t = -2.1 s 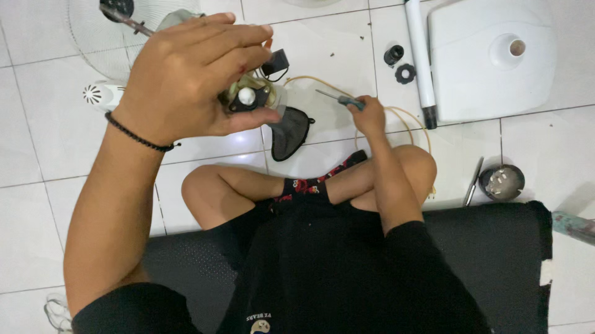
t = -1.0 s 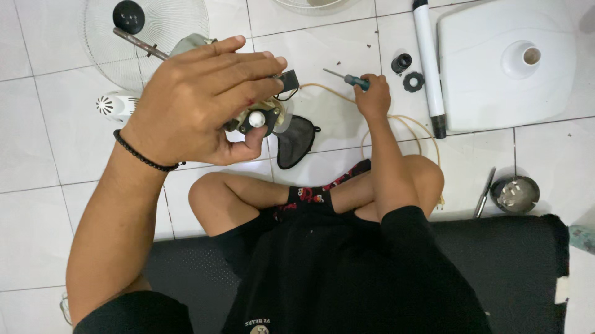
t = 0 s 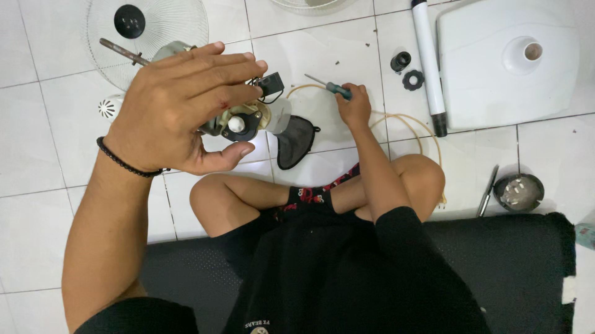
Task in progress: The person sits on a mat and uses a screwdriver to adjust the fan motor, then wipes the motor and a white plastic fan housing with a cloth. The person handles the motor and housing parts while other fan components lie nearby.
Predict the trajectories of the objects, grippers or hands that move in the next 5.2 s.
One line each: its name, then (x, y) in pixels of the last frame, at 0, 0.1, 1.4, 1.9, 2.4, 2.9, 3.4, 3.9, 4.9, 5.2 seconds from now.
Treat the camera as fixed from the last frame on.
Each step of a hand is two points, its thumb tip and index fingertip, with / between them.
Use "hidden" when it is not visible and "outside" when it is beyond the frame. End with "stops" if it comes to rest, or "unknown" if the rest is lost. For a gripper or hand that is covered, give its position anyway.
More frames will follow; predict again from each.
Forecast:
green and grey screwdriver: (332, 87) (323, 89) (421, 74) (374, 79) (383, 88) (381, 102) (376, 102) (372, 117) (319, 128) (298, 89)
fan motor on white neck: (238, 115) (236, 116) (247, 116) (253, 110) (258, 113) (263, 107) (265, 105) (265, 109) (204, 133) (223, 141)
small metal screw: hidden hidden (338, 34) (284, 57) (275, 70) (284, 72) (284, 70) (283, 78) (328, 56) (316, 5)
left hand: (251, 134)/(252, 95) (252, 136)/(251, 95) (271, 96)/(256, 43) (280, 87)/(275, 49) (274, 77)/(270, 67) (279, 77)/(271, 68) (280, 75)/(271, 67) (281, 81)/(274, 73) (230, 166)/(189, 128) (248, 174)/(229, 125)
right hand: (337, 96)/(344, 88) (330, 96)/(336, 88) (437, 94)/(452, 80) (394, 102)/(407, 78) (403, 112)/(420, 96) (405, 125)/(428, 114) (402, 126)/(424, 116) (404, 132)/(410, 134) (314, 154)/(317, 141) (272, 114)/(276, 96)

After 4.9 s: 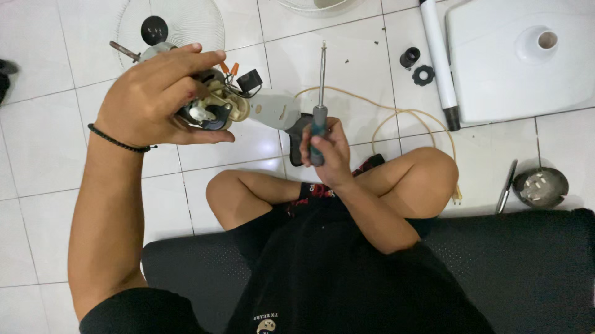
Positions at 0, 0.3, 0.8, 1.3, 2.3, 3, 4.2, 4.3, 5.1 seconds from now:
green and grey screwdriver: (320, 113) (297, 76) (318, 76) (299, 61) (299, 91) (339, 137) (312, 130) stops
fan motor on white neck: (206, 104) (222, 111) (233, 103) (232, 103) (240, 103) (229, 102) (235, 105) (236, 105) (240, 104)
small metal screw: (324, 44) outside outside outside (309, 51) (281, 110) (252, 100) (252, 99) hidden
left hand: (231, 137)/(193, 97) (247, 144)/(226, 92) (225, 93)/(230, 75) (244, 83)/(241, 74) (244, 91)/(256, 73) (238, 90)/(247, 77) (244, 97)/(253, 88) (240, 88)/(255, 84) (224, 83)/(252, 76)
right hand: (316, 138)/(319, 127) (274, 100)/(278, 86) (278, 91)/(289, 76) (265, 76)/(276, 59) (261, 97)/(277, 88) (344, 152)/(344, 124) (318, 146)/(317, 116) (319, 146)/(318, 116) (324, 146)/(321, 118)

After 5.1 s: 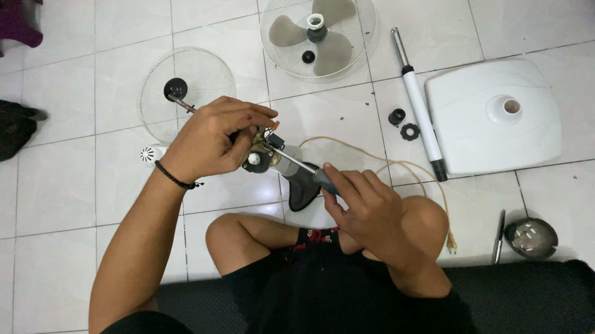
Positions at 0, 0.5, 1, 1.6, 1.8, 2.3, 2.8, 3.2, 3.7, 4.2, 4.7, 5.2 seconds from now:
green and grey screwdriver: (320, 175) (320, 175) (320, 177) (318, 172) (321, 172) (321, 171) (322, 172) (323, 170) (319, 171) (304, 165) (284, 181) (271, 191)
fan motor on white neck: (257, 149) (258, 148) (257, 149) (257, 145) (259, 146) (259, 145) (261, 146) (263, 147) (260, 147) (251, 126) (235, 130) (235, 128)
left hand: (245, 133)/(269, 128) (247, 128)/(269, 126) (249, 130)/(268, 126) (248, 133)/(278, 117) (250, 135)/(281, 121) (249, 133)/(275, 125) (254, 136)/(284, 122) (253, 136)/(286, 118) (252, 136)/(283, 110) (246, 110)/(260, 106) (218, 106)/(236, 92) (222, 106)/(238, 96)
right hand: (327, 188)/(325, 164) (332, 185)/(325, 163) (334, 187)/(335, 173) (323, 191)/(342, 174) (333, 187)/(346, 176) (335, 189)/(347, 176) (329, 191)/(348, 171) (334, 185)/(345, 172) (330, 187)/(341, 170) (316, 184)/(321, 170) (299, 200)/(299, 189) (285, 212)/(283, 204)

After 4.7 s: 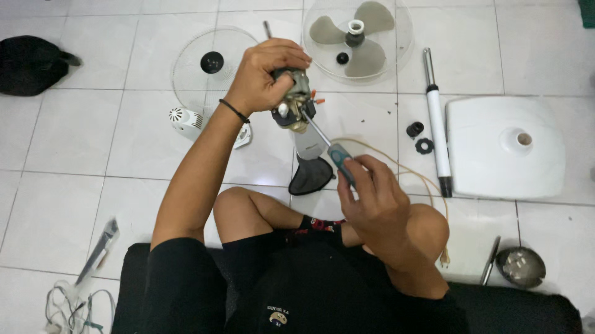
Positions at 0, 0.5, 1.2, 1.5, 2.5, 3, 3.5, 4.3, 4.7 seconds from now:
green and grey screwdriver: (336, 152) (318, 160) (330, 158) (334, 158) (342, 158) (343, 160) (379, 166) (343, 150) (369, 142)
fan motor on white neck: (293, 101) (290, 101) (294, 105) (300, 106) (305, 107) (305, 111) stops
left hand: (284, 76)/(303, 67) (285, 78)/(301, 72) (286, 83)/(302, 77) (295, 83)/(307, 76) (295, 81)/(308, 74) (294, 85)/(309, 75) (293, 88)/(307, 80) (295, 90)/(308, 83) (298, 86)/(307, 78)
right hand: (344, 173)/(350, 160) (325, 183)/(328, 173) (334, 178)/(350, 171) (337, 173)/(353, 171) (343, 173)/(359, 166) (344, 173)/(360, 163) (375, 178)/(387, 173) (318, 131)/(324, 119) (350, 140)/(359, 120)

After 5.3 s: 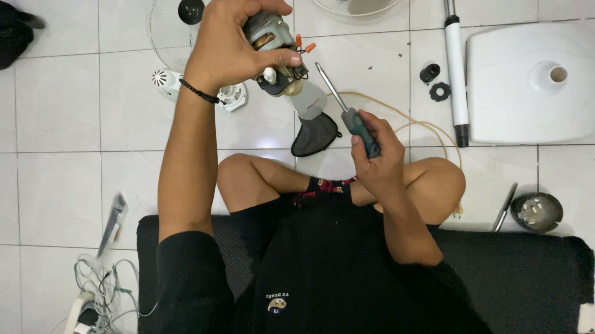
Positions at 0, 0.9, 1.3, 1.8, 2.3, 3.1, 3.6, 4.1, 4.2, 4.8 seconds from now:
green and grey screwdriver: (351, 117) (358, 125) (340, 127) (337, 122) (338, 116) (391, 110) (352, 93) (339, 100) (339, 97) (354, 142)
fan motor on white neck: (275, 64) (275, 65) (275, 64) (281, 64) (283, 63) (282, 66) (297, 75) (299, 74) (299, 73) (293, 67)
left hand: (295, 63)/(279, 17) (297, 48)/(280, 18) (289, 44)/(274, 17) (299, 48)/(281, 19) (299, 46)/(280, 22) (279, 26)/(282, 19) (303, 35)/(306, 29) (301, 35)/(307, 29) (300, 35)/(305, 28) (315, 61)/(294, 31)
right hand: (356, 136)/(361, 111) (361, 146)/(371, 121) (351, 146)/(358, 126) (350, 143)/(352, 122) (358, 141)/(342, 122) (378, 131)/(400, 113) (318, 89)/(328, 67) (317, 88)/(324, 66) (318, 88)/(325, 65) (355, 159)/(370, 136)

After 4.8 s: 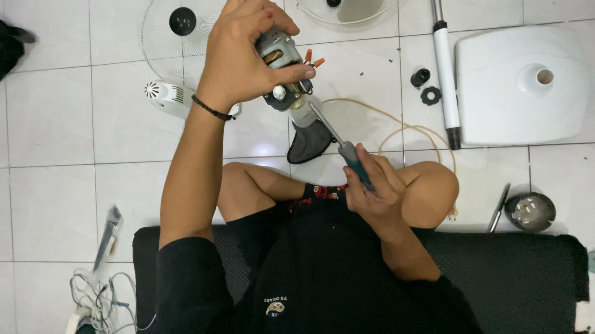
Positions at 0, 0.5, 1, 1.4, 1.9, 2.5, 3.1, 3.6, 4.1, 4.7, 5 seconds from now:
green and grey screwdriver: (346, 149) (336, 136) (340, 131) (341, 128) (340, 135) (342, 136) (343, 119) (346, 122) (379, 110) (342, 146) (329, 159)
fan motor on white neck: (284, 79) (284, 79) (285, 76) (290, 74) (284, 87) (291, 84) (296, 79) (297, 80) (297, 77) (299, 74) (296, 88)
left hand: (305, 73)/(283, 44) (300, 64)/(285, 39) (302, 61)/(285, 39) (301, 68)/(300, 38) (296, 83)/(306, 73) (304, 80)/(304, 75) (302, 70)/(308, 64) (302, 73)/(313, 66) (301, 67)/(309, 62) (305, 61)/(314, 56) (314, 74)/(312, 71)
right hand: (348, 166)/(361, 144) (339, 156)/(349, 130) (351, 152)/(343, 132) (361, 156)/(343, 130) (362, 162)/(345, 132) (343, 160)/(350, 124) (349, 141)/(342, 114) (344, 142)/(342, 112) (372, 120)/(374, 119) (339, 150)/(347, 140) (302, 119)/(319, 94)

